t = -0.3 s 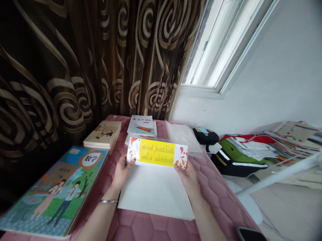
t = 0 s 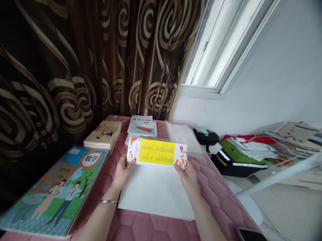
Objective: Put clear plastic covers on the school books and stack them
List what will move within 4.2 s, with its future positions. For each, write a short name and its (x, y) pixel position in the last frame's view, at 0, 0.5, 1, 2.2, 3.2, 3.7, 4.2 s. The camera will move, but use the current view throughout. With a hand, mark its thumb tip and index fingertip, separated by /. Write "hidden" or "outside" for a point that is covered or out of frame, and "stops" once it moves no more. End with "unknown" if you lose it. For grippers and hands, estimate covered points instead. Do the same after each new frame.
yellow book with orange and white patterned borders: (156, 175) (157, 175) (157, 175) (157, 174) (156, 175) (153, 191) (150, 193)
left hand: (135, 159)/(132, 155) (134, 159)/(132, 156) (135, 159)/(133, 159) (135, 159)/(133, 158) (154, 219)/(157, 198) outside/(158, 233) (147, 189)/(150, 173)

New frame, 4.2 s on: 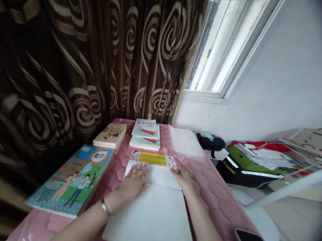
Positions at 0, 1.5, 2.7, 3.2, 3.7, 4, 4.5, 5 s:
left hand: (148, 184)/(151, 171) (152, 163)/(151, 155) (137, 157)/(136, 150) (154, 162)/(153, 154) (146, 161)/(146, 153) (147, 161)/(146, 153) (142, 172)/(139, 162) (142, 175)/(140, 167)

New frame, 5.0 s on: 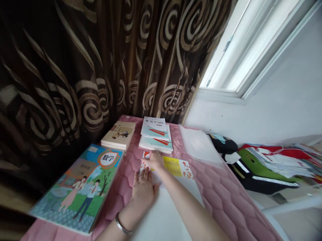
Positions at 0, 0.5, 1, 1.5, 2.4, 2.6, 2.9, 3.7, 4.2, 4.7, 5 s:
left hand: (157, 182)/(151, 171) (157, 182)/(150, 171) (157, 182)/(150, 172) (157, 182)/(150, 171) (155, 182)/(152, 171) (162, 182)/(157, 171) (192, 188)/(185, 175) stops
right hand: (142, 157)/(149, 153) (140, 164)/(147, 155) (142, 152)/(147, 154) (142, 157)/(147, 155) (187, 176)/(181, 175) (188, 177)/(182, 175) (188, 177)/(184, 175) (186, 162)/(191, 166) (186, 169)/(191, 170) (187, 174)/(190, 168) (186, 165)/(190, 168)

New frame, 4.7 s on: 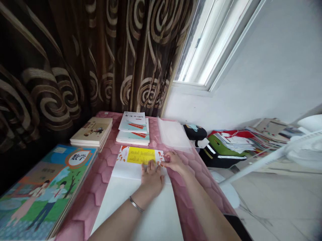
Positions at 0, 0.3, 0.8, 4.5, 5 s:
yellow book with orange and white patterned borders: (139, 183) (139, 183) (140, 183) (132, 173) (135, 172)
left hand: (163, 175)/(159, 165) (163, 175)/(159, 165) (162, 174)/(157, 164) (113, 165)/(114, 172) unknown
right hand: (161, 163)/(165, 157) (161, 155)/(164, 157) (160, 163)/(155, 161) (131, 191)/(128, 173) (117, 160)/(113, 154)

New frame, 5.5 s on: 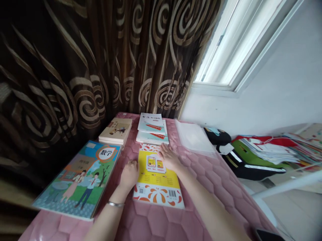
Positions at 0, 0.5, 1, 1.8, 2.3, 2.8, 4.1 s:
left hand: (136, 164)/(137, 168) (137, 163)/(137, 168) (141, 174)/(136, 178) (147, 176)/(142, 177) (147, 173)/(142, 175) (134, 193)/(130, 196) (131, 168)/(135, 168)
right hand: (157, 152)/(159, 146) (133, 190)/(139, 171) (146, 193)/(140, 184) (143, 196)/(141, 192) (145, 195)/(142, 190) (139, 204)/(139, 206) (135, 180)/(136, 165)

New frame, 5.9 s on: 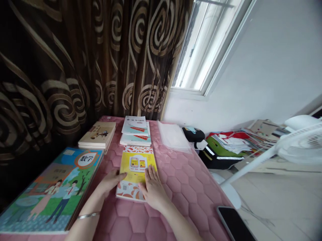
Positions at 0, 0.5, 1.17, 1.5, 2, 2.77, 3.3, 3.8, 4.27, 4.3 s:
yellow book with orange and white patterned borders: (137, 169) (134, 148) (143, 171) stops
left hand: (130, 174)/(128, 176) (134, 158)/(134, 154) (160, 184)/(156, 173) (150, 177)/(144, 164) (153, 156)/(149, 150) (141, 180)/(139, 166) (140, 179)/(139, 166) (138, 178)/(139, 166) (131, 185)/(131, 171) (130, 188)/(130, 173)
right hand: (138, 183)/(144, 169) (145, 152)/(130, 152) (155, 163)/(152, 166) (159, 165)/(160, 160) (153, 169)/(151, 161) (153, 169)/(152, 161) (145, 153)/(148, 147) (147, 184)/(149, 171) (161, 192)/(159, 176) (161, 195)/(159, 178)

